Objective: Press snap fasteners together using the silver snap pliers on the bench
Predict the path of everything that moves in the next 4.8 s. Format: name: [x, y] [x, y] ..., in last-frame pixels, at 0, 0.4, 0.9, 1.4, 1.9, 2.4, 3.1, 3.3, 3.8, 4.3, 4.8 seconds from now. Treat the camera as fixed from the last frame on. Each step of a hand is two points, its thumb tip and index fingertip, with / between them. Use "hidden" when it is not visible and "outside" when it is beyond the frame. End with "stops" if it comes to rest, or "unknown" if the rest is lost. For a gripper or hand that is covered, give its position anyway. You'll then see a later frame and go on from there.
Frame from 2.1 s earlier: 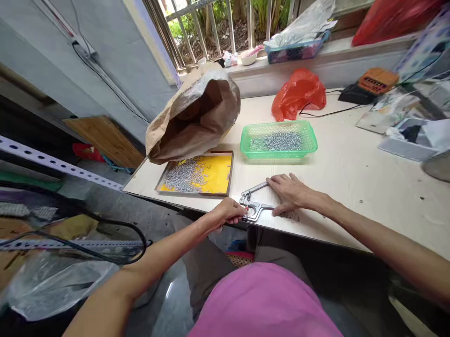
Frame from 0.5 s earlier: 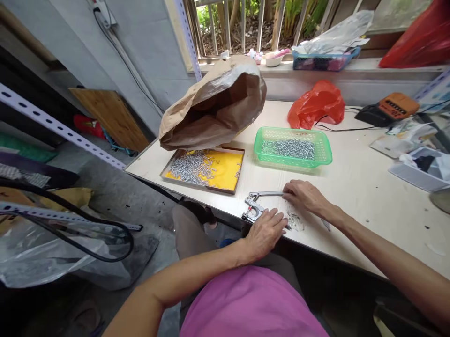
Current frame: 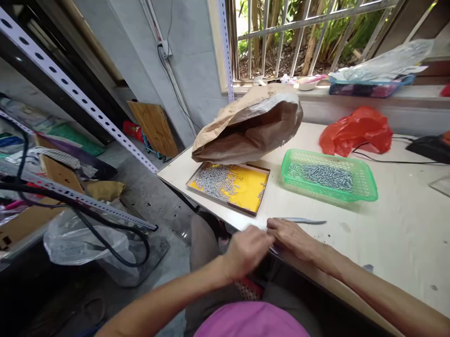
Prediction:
silver snap pliers: [280, 236] [281, 237] [281, 237] [281, 237] [285, 240] [286, 235] [286, 234] [285, 233] [283, 232] [285, 231] [302, 233]
left hand: [270, 246]/[273, 243] [236, 186]/[238, 190] [248, 188]/[246, 188] [246, 191]/[242, 192] [269, 224]/[266, 224] [274, 235]/[267, 238] [273, 239]/[266, 239] [275, 239]/[267, 240] [277, 239]/[266, 239] [277, 235]/[268, 236] [302, 244]/[302, 227]
right hand: [270, 240]/[271, 245] [312, 183]/[311, 176] [265, 188]/[263, 186] [245, 185]/[245, 191] [285, 216]/[280, 208] [307, 253]/[299, 249] [305, 249]/[300, 243] [299, 252]/[300, 219] [297, 244]/[298, 219] [303, 246]/[303, 227] [305, 245]/[307, 232]

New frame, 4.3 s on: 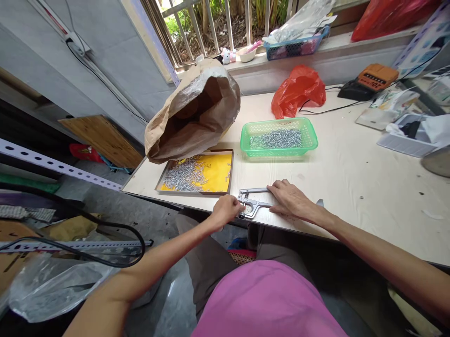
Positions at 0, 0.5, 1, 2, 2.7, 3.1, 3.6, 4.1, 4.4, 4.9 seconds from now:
silver snap pliers: [256, 201] [269, 197] [268, 196] [250, 204] [254, 206] [254, 205] [256, 203] stops
left hand: [248, 207]/[242, 211] [270, 206]/[268, 193] [268, 204]/[267, 196] [255, 221]/[257, 219] [217, 188]/[219, 189] [217, 186]/[219, 188] [236, 206]/[238, 209] [242, 205]/[242, 207] [246, 208]/[244, 211] [248, 209]/[242, 215]
right hand: [272, 208]/[269, 192] [273, 206]/[274, 195] [271, 202]/[273, 193] [235, 188]/[234, 190] [273, 181]/[271, 176] [273, 208]/[268, 205] [273, 208]/[266, 207] [276, 208]/[267, 206] [277, 209]/[267, 206] [270, 211]/[265, 184]

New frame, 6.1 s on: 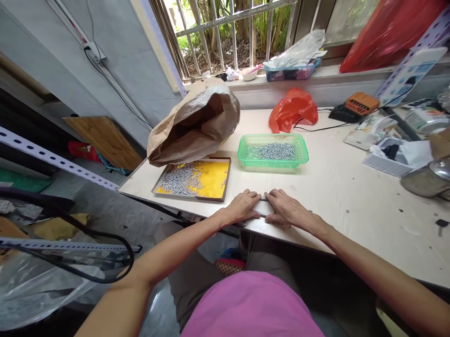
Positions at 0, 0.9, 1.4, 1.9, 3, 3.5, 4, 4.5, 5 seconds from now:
silver snap pliers: [263, 203] [246, 210] [244, 212] [249, 212] [249, 209] [249, 210] [251, 206] [261, 206] [253, 203]
left hand: [262, 215]/[262, 200] [273, 227]/[273, 218] [277, 238]/[275, 223] [202, 187]/[203, 191] [241, 214]/[235, 221] [243, 214]/[235, 222] [248, 214]/[246, 206] [260, 215]/[259, 204] [262, 217]/[265, 205]
right hand: [266, 217]/[266, 202] [262, 188]/[262, 190] [227, 205]/[227, 209] [264, 166]/[264, 155] [259, 213]/[261, 217] [259, 217]/[258, 190] [260, 214]/[261, 201] [267, 212]/[268, 206] [267, 201]/[267, 195]

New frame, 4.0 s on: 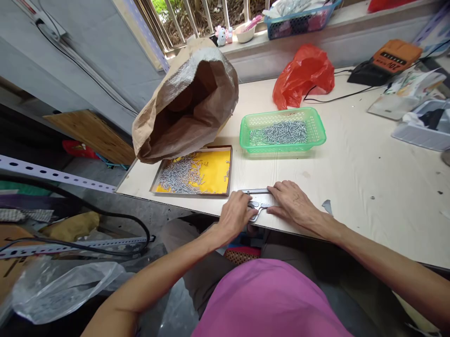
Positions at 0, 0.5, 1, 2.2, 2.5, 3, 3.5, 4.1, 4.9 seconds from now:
silver snap pliers: [259, 200] [270, 199] [261, 197] [249, 203] [250, 203] [255, 204] [255, 205] [255, 202] [269, 196]
left hand: [256, 209]/[253, 200] [269, 209]/[267, 197] [272, 211]/[274, 198] [199, 178]/[201, 184] [210, 181]/[211, 183] [244, 207]/[240, 213] [246, 213]/[241, 217] [245, 211]/[239, 219] [268, 202]/[264, 198]
right hand: [269, 208]/[269, 193] [277, 205]/[278, 198] [276, 193]/[276, 185] [264, 145]/[259, 134] [267, 212]/[260, 208] [273, 212]/[267, 208] [270, 211]/[265, 199] [270, 209]/[271, 190] [274, 200]/[277, 200]

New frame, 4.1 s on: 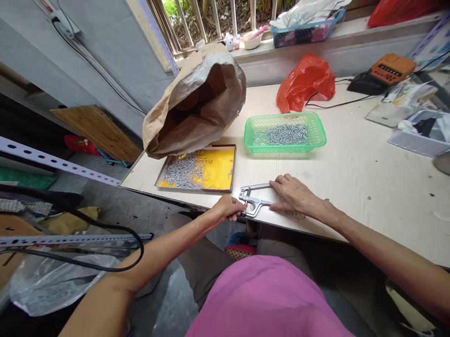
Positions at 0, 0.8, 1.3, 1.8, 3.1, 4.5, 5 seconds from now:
silver snap pliers: [257, 199] [271, 194] [254, 201] [256, 202] stops
left hand: [248, 208]/[241, 215] [270, 200]/[266, 195] [285, 220]/[285, 206] [293, 231]/[287, 212] [207, 177]/[206, 181] [249, 203]/[245, 209] [251, 209]/[245, 213]
right hand: [271, 206]/[272, 189] [276, 198]/[278, 198] [278, 183]/[276, 180] unknown

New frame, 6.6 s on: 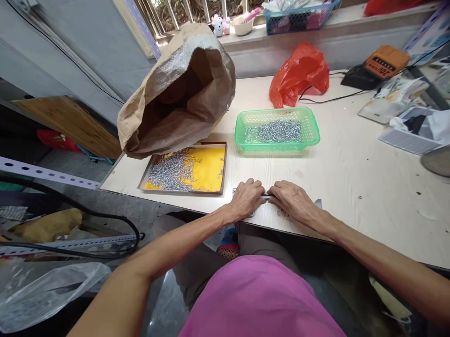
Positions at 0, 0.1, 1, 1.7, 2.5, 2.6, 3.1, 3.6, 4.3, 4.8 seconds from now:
silver snap pliers: [266, 197] [265, 196] [248, 202] [249, 205] [250, 202] [250, 203] [250, 202] [249, 202] [267, 200] [254, 198]
left hand: [265, 201]/[262, 196] [264, 200]/[262, 195] [286, 249]/[284, 237] [194, 183]/[195, 187] [241, 209]/[236, 214] [241, 210]/[236, 215] [241, 211]/[236, 216] [241, 211]/[234, 217] [266, 209]/[265, 197] [264, 210]/[271, 202]
right hand: [270, 199]/[273, 199] [270, 197]/[272, 198] [238, 211]/[240, 213] [271, 139]/[271, 141] [268, 209]/[266, 211] [268, 209]/[266, 211] [266, 210]/[264, 179] [268, 210]/[265, 185] [272, 208]/[275, 200] [272, 200]/[272, 191]

